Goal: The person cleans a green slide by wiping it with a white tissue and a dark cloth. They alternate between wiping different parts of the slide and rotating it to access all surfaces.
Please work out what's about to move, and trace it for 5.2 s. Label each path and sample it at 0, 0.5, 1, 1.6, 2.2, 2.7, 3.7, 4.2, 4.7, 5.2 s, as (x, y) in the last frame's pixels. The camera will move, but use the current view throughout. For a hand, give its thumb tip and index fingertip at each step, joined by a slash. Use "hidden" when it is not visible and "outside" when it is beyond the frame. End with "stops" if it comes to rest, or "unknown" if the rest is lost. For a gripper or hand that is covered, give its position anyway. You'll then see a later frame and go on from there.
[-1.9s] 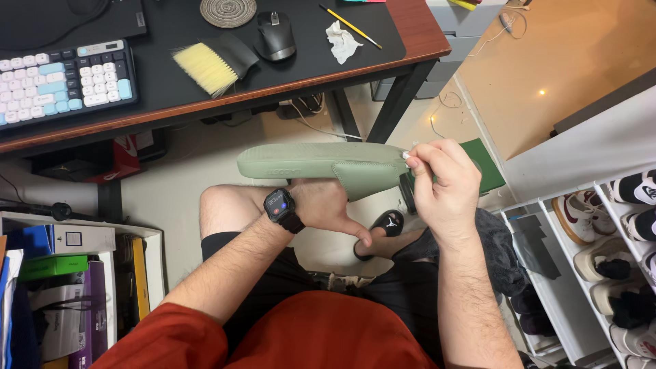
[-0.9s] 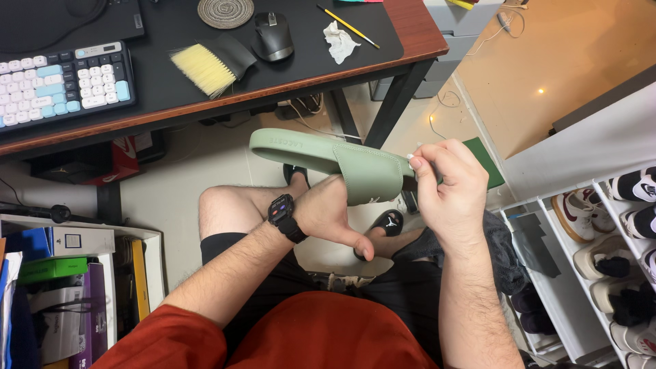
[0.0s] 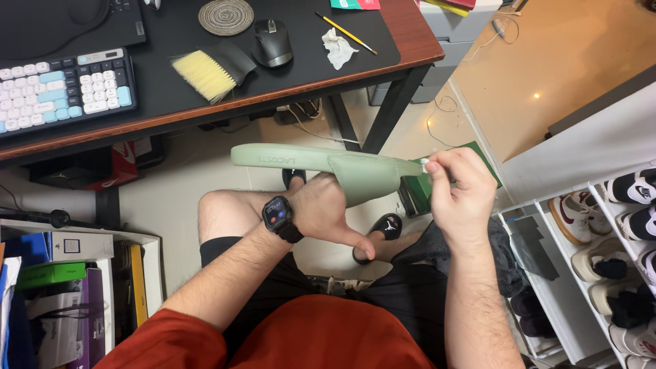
crumpled white tissue: (424, 163) (426, 161) (419, 156) (429, 157) (443, 161) (440, 153) (408, 164) (412, 158) (420, 155) (412, 152)
left hand: (371, 256)/(374, 189) (370, 257)/(377, 189) (365, 253)/(367, 190) (365, 256)/(372, 189) (360, 249)/(373, 181) (362, 252)/(375, 183) (365, 253)/(373, 184) (369, 256)/(375, 187) (363, 256)/(380, 182) (344, 230)/(367, 172)
right hand: (430, 161)/(431, 160) (431, 159)/(433, 157) (426, 157)/(428, 156) (433, 153)/(436, 153) (452, 159)/(446, 149) (447, 160)/(452, 146) (402, 164)/(411, 161) (423, 157)/(423, 162) (423, 156)/(427, 160) (420, 151)/(420, 156)

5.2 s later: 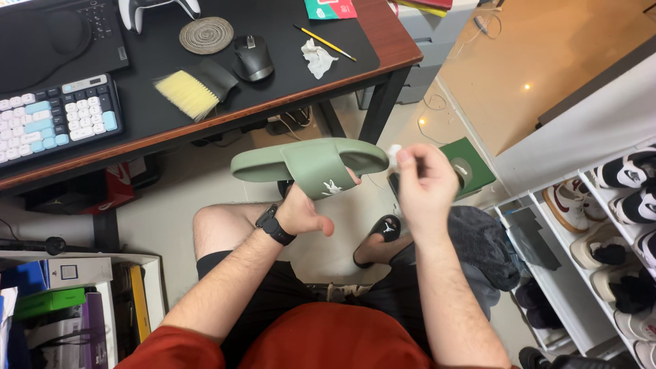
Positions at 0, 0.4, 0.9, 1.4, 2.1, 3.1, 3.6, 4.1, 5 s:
green slide sandal: (311, 164) (314, 163) (319, 160) (321, 160) (318, 159) (315, 173) (309, 166) (336, 178) (345, 187)
crumpled white tissue: (395, 153) (374, 144) (369, 155) (348, 131) (350, 166) (372, 72) (354, 44) stops
dark gray cloth: (482, 251) (482, 251) (482, 251) (482, 251) (482, 251) (482, 251) (482, 251) (482, 251) (564, 252)
left hand: (331, 235)/(352, 176) (332, 182)/(343, 174) (262, 175)/(325, 150) (236, 160)/(307, 140) (237, 158)/(307, 139) (253, 158)/(307, 154) (247, 161)/(301, 151) (286, 158)/(335, 162) (312, 178)/(360, 188)
right hand: (402, 151)/(402, 155) (382, 148)/(383, 152) (372, 155)/(377, 160) (356, 132)/(359, 138) (354, 162)/(359, 168) (379, 67)/(386, 71) (370, 30)/(375, 23) (468, 210)/(502, 200) (634, 220)/(600, 199)

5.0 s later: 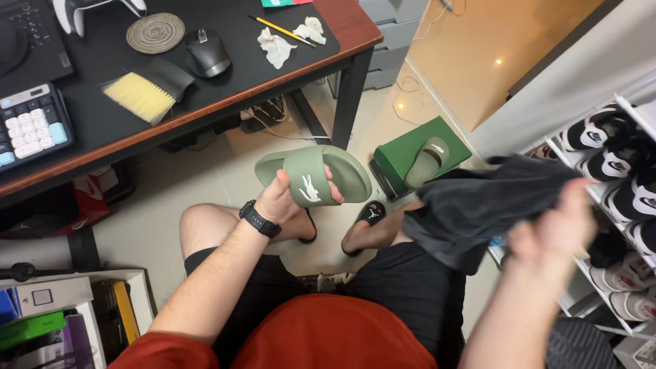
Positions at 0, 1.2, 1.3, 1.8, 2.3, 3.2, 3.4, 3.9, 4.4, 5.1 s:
green slide sandal: (313, 176) (325, 200) (329, 201) (331, 204) (330, 199) (315, 189) (307, 182) (274, 160) (283, 158) (298, 146)
dark gray cloth: (487, 205) (428, 218) (432, 220) (429, 225) (435, 223) (418, 226) (393, 216) (369, 178) (358, 191) (345, 170)
left hand: (276, 171)/(329, 176) (362, 257)/(343, 223) (363, 262)/(344, 232) (367, 269)/(364, 220) (359, 263)/(348, 224) (335, 205)/(356, 190) (327, 208)/(353, 184) (308, 206)/(335, 153) (248, 176)/(313, 143) (209, 138)/(291, 125)
right hand: (597, 177)/(565, 161) (392, 194)/(407, 183) (383, 193)/(395, 184) (403, 185)/(414, 182) (399, 191)/(410, 185) (387, 182)/(394, 177) (382, 165)/(390, 161) (361, 131)/(373, 123) (378, 132)/(391, 130) (347, 112)/(362, 104)

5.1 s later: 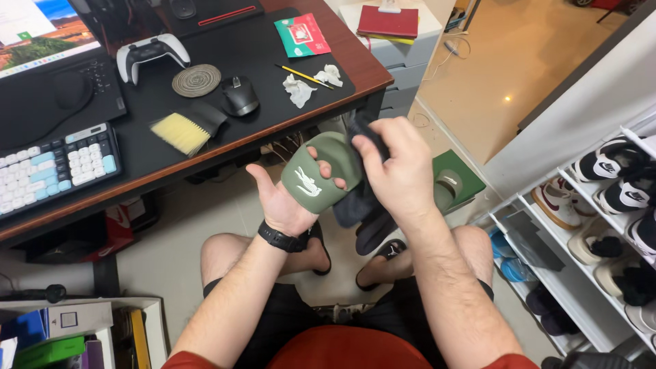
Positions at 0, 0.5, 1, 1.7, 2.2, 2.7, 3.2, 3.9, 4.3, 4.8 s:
green slide sandal: (320, 172) (312, 167) (320, 161) (326, 164) (332, 164) (312, 180) (310, 186) (311, 186) (313, 188) (324, 180)
dark gray cloth: (367, 195) (388, 205) (362, 188) (366, 198) (369, 189) (379, 194) (381, 192) (378, 193) (379, 180) (380, 214)
left hand: (242, 166)/(314, 154) (248, 183)/(323, 155) (242, 162)/(306, 140) (254, 158)/(309, 134) (257, 158)/(327, 140) (305, 198)/(360, 172) (351, 229)/(363, 176) (366, 244)/(362, 179) (355, 243)/(367, 188) (294, 196)/(351, 171)
right hand: (366, 143)/(378, 137) (378, 154)/(389, 147) (359, 138)/(372, 128) (373, 164)/(387, 157) (386, 156)/(397, 148) (396, 146)/(406, 140) (377, 159)/(385, 150) (379, 154)/(389, 146) (392, 151)/(402, 147) (404, 168)/(406, 169)

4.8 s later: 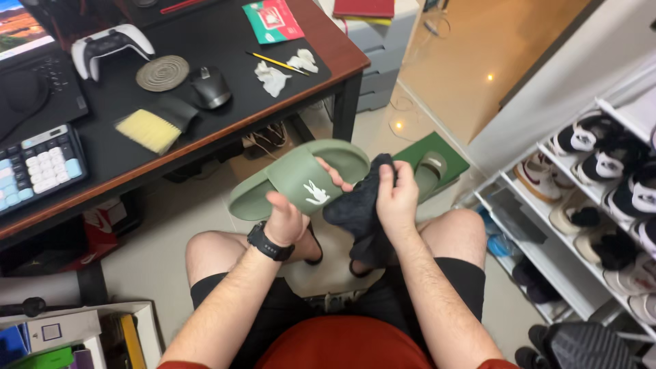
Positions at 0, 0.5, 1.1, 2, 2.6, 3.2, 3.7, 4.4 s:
green slide sandal: (300, 179) (501, 142) (334, 140) stops
green slide sandal: (427, 174) (427, 174) (427, 174) (323, 165) (296, 160) (199, 145) (146, 159) (222, 183)
crumpled white tissue: (271, 78) (271, 78) (271, 78) (271, 78) (271, 78) (271, 78) (293, 72) (287, 141)
dark gray cloth: (363, 210) (373, 255) (372, 282) (352, 255) (460, 233) (404, 244) stops
left hand: (268, 198)/(329, 168) (321, 148)/(355, 155) (290, 171)/(318, 162) (303, 170)/(330, 173) (283, 165)/(334, 152) (231, 169)/(284, 164) (213, 175)/(257, 177) (302, 212)/(299, 177)
right hand: (386, 161)/(388, 162) (403, 223)/(395, 223) (405, 266)/(396, 268) (390, 229)/(384, 231) (490, 201)/(501, 197) (345, 168)/(351, 157) (322, 87)/(315, 80) (350, 144)/(347, 144)

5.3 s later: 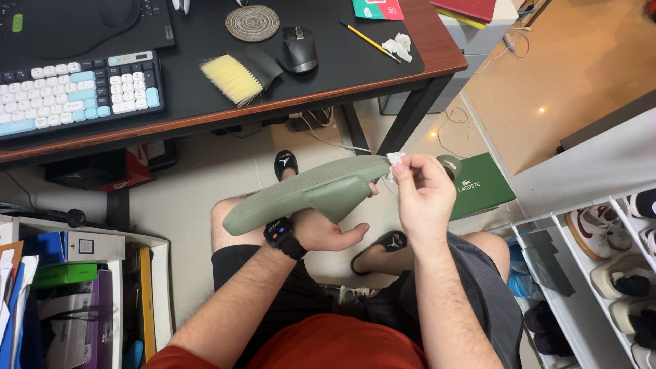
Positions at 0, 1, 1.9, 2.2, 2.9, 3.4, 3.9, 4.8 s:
green slide sandal: (311, 193) (308, 197) (317, 192) (314, 187) (319, 176) (330, 183) stops
crumpled white tissue: (394, 166) (367, 162) (378, 160) (387, 156) (403, 168) (382, 150) (409, 158) (388, 187)
left hand: (366, 226)/(373, 190) (368, 225)/(372, 187) (367, 225)/(372, 189) (360, 224)/(373, 191) (340, 214)/(357, 191) (311, 199)/(340, 190) (276, 183)/(310, 180) (304, 195)/(335, 189)
right hand: (396, 164)/(397, 162) (377, 165)/(380, 166) (387, 164)/(388, 164) (397, 162)/(398, 162) (407, 162)/(407, 162) (399, 154)/(398, 153) (418, 157)/(420, 162) (392, 178)/(394, 181)

